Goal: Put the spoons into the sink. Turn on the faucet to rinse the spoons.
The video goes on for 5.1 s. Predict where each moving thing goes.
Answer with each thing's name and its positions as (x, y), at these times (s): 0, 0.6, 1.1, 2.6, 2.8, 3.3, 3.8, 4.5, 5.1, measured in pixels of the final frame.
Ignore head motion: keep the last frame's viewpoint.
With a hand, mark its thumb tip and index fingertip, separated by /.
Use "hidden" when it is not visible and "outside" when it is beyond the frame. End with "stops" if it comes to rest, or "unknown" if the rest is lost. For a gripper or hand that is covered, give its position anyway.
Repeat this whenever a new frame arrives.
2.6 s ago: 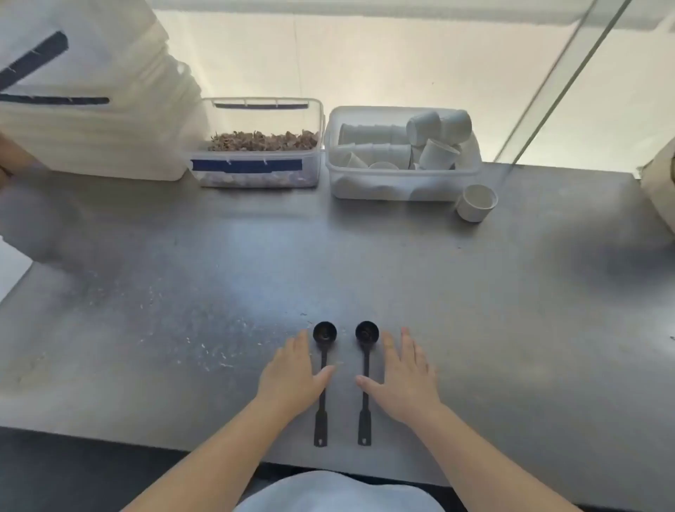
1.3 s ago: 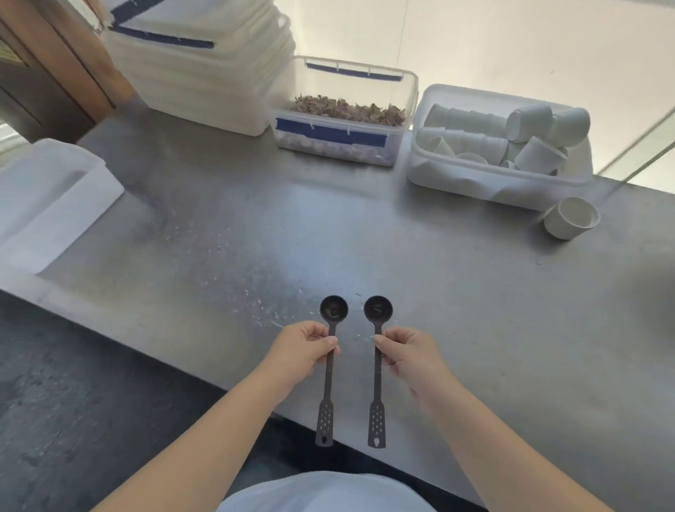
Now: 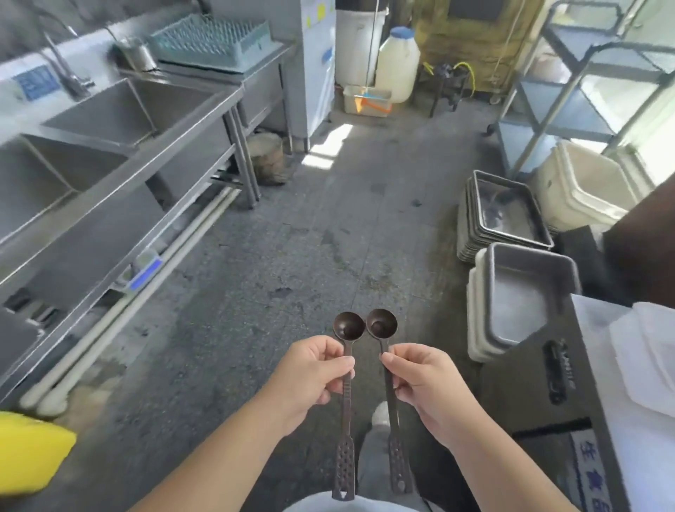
dark long-handled measuring spoon: (347, 404) (255, 230) (136, 177) (43, 219) (54, 239) (60, 246) (53, 239) stops
dark long-handled measuring spoon: (391, 400) (277, 212) (158, 162) (64, 197) (81, 216) (78, 224) (42, 195) stops
left hand: (350, 362)/(348, 363) (242, 214)/(241, 213) (127, 169)/(126, 169) (40, 224)/(39, 222) (48, 244)/(49, 243) (56, 252)/(53, 250) outside outside outside
right hand: (378, 359)/(383, 376) (261, 207)/(267, 205) (150, 169)/(149, 163) (68, 200)/(63, 198) (84, 216)/(85, 218) (83, 225)/(79, 223) (9, 165)/(18, 172) outside outside

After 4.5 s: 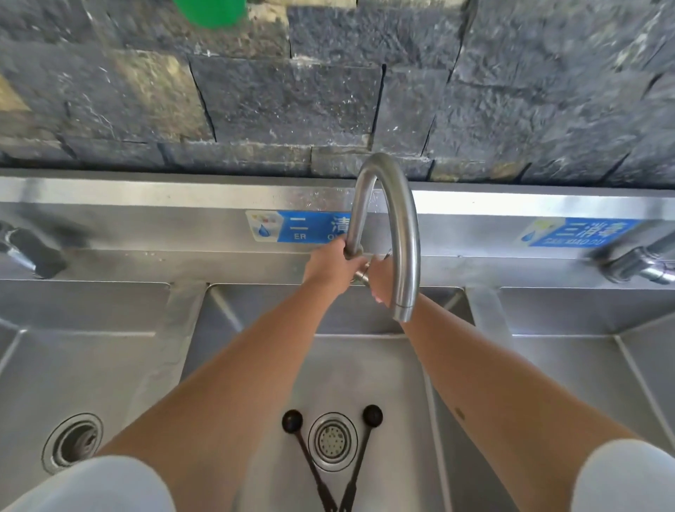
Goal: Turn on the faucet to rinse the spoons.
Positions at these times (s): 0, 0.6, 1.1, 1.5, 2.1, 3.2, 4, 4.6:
dark long-handled measuring spoon: (360, 458) (360, 458) (360, 458) (360, 458) (360, 458) (369, 485) outside outside
left hand: (360, 257)/(354, 251) (358, 256)/(359, 250) (353, 255)/(356, 251) (358, 257)/(355, 253) (361, 441)/(376, 439) (363, 495)/(375, 507) (382, 477)/(387, 464) (387, 444)/(393, 442)
right hand: (378, 258)/(371, 265) (380, 260)/(378, 263) (379, 262)/(378, 266) (372, 258)/(372, 270) (359, 419)/(354, 427) (371, 482)/(365, 491) outside outside

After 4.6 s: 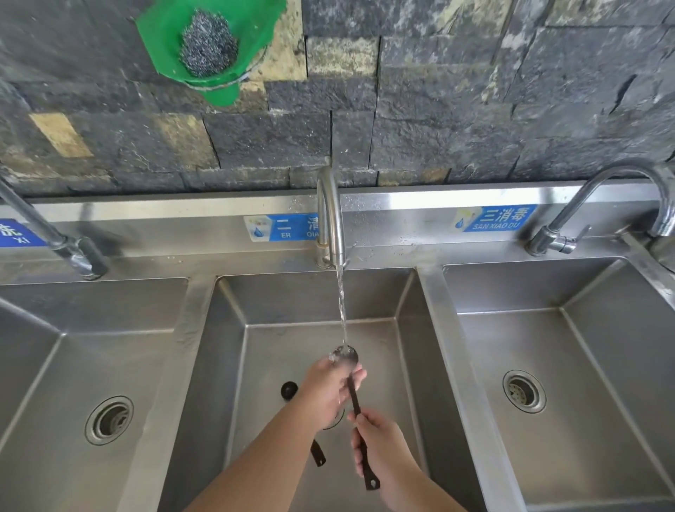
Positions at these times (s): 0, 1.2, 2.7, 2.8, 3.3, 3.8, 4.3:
dark long-handled measuring spoon: (358, 416) (328, 289) (342, 333) (337, 318) (325, 311) (379, 436) (428, 420)
left hand: (350, 369)/(354, 366) (326, 288)/(336, 277) (340, 328)/(346, 322) (335, 319)/(342, 310) (325, 316)/(333, 310) (377, 433)/(379, 429) (429, 426)/(433, 423)
right hand: (360, 422)/(345, 426) (329, 296)/(320, 295) (350, 344)/(337, 340) (344, 328)/(331, 328) (334, 335)/(319, 316) (377, 451)/(375, 438) (427, 447)/(427, 439)

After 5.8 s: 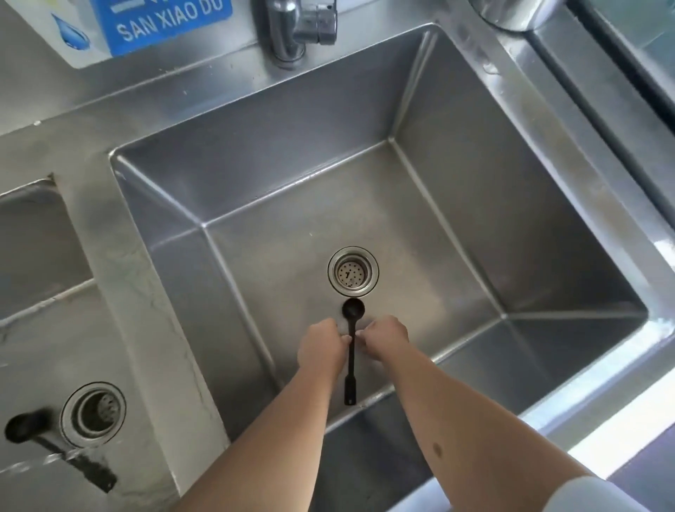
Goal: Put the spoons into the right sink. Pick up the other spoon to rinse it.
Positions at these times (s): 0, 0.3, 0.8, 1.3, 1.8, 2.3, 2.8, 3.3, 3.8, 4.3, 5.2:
dark long-handled measuring spoon: (63, 452) (63, 452) (63, 452) (60, 455) (81, 458) (86, 498) outside (67, 485) outside outside outside
dark long-handled measuring spoon: (351, 352) (335, 360) stops
left hand: (349, 337)/(337, 337) (295, 325)/(283, 294) outside (3, 502)/(21, 492) (33, 466)/(42, 453) outside outside outside outside outside outside
right hand: (356, 332)/(362, 338) (300, 337)/(319, 307) outside (29, 484)/(48, 471) (35, 478)/(20, 498) outside outside outside outside outside outside

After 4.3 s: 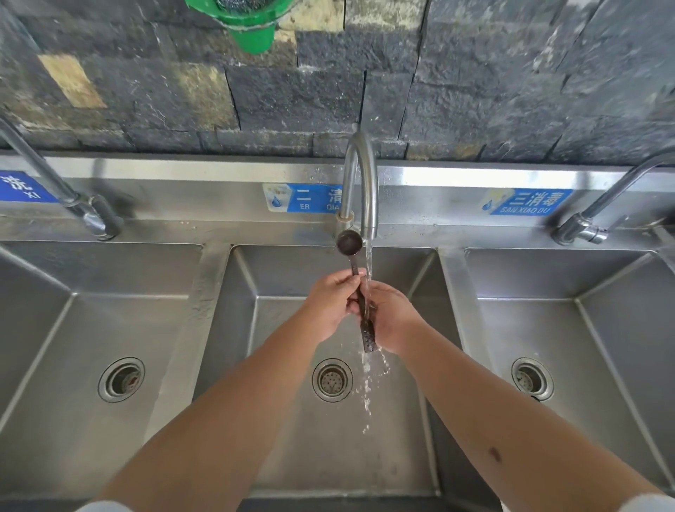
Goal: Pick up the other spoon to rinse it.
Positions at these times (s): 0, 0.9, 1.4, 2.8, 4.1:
dark long-handled measuring spoon: (360, 292) (374, 399) (366, 325) (380, 396) (563, 400)
left hand: (358, 281)/(369, 277) (367, 375)/(374, 371) (365, 326)/(371, 321) (374, 389)/(379, 381) (558, 388)/(559, 384)
right hand: (355, 290)/(350, 287) (376, 412)/(371, 396) (369, 341)/(361, 326) (379, 400)/(370, 399) (565, 404)/(568, 404)

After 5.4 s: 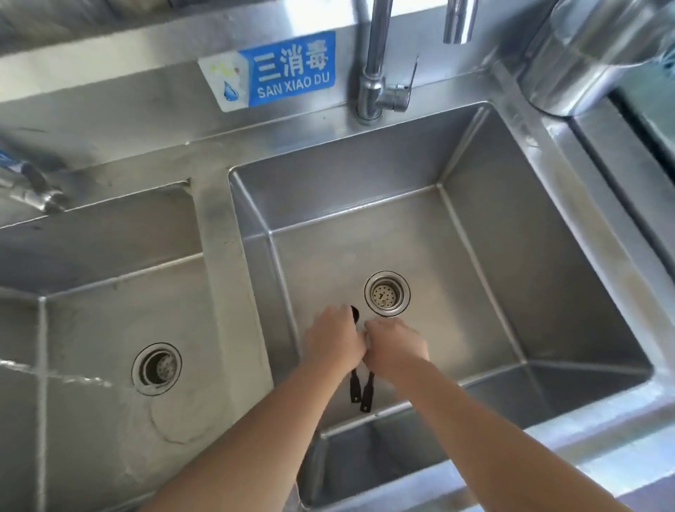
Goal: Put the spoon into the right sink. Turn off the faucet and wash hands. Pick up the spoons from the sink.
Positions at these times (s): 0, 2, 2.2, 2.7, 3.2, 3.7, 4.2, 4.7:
left hand: (361, 327)/(348, 317) outside outside outside/(0, 245) outside outside (175, 485)/(195, 429) (372, 376)/(364, 351)

